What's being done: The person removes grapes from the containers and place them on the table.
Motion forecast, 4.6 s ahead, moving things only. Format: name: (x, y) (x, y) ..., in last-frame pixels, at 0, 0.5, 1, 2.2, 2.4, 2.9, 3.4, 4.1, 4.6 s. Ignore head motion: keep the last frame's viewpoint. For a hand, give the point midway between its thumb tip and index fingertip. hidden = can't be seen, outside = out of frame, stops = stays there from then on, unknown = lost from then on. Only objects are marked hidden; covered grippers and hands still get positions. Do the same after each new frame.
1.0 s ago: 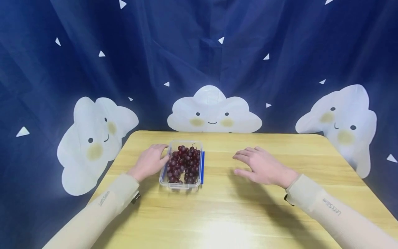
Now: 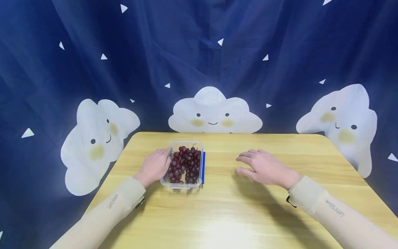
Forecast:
right hand: (236, 166) (237, 166) (238, 166) (227, 159) (223, 158) (212, 154) (203, 152) (196, 149) (194, 149)

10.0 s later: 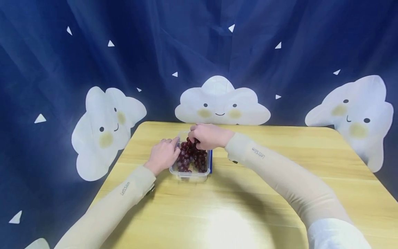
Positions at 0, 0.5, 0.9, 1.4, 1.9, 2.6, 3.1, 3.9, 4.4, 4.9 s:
dark red grape bunch: (200, 155) (200, 154) (201, 153) (201, 149) (202, 147) (207, 142) (216, 142) (223, 151) (224, 154) (224, 156)
right hand: (195, 145) (196, 143) (197, 142) (197, 138) (199, 134) (204, 129) (212, 130) (222, 139) (223, 144) (224, 145)

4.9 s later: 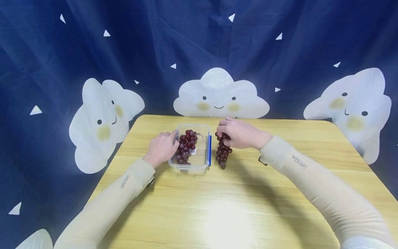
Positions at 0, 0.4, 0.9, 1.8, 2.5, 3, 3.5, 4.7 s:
right hand: (223, 139) (225, 138) (223, 140) (215, 138) (211, 138) (210, 137) (212, 141) (213, 141)

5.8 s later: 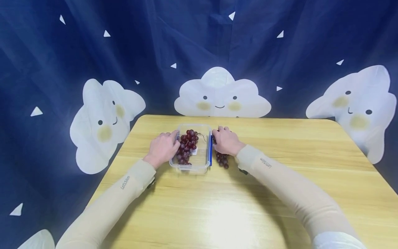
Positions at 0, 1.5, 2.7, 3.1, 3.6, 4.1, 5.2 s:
right hand: (212, 140) (213, 145) (212, 143) (213, 141) (209, 140) (204, 138) (194, 138)

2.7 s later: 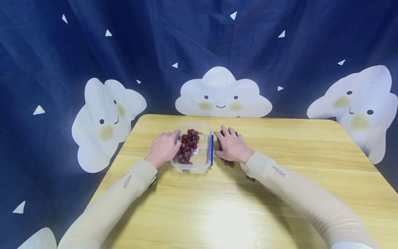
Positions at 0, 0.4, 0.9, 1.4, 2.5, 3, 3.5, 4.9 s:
right hand: (213, 143) (214, 141) (210, 139) (205, 138) (195, 138) (193, 138) (192, 135) (186, 136)

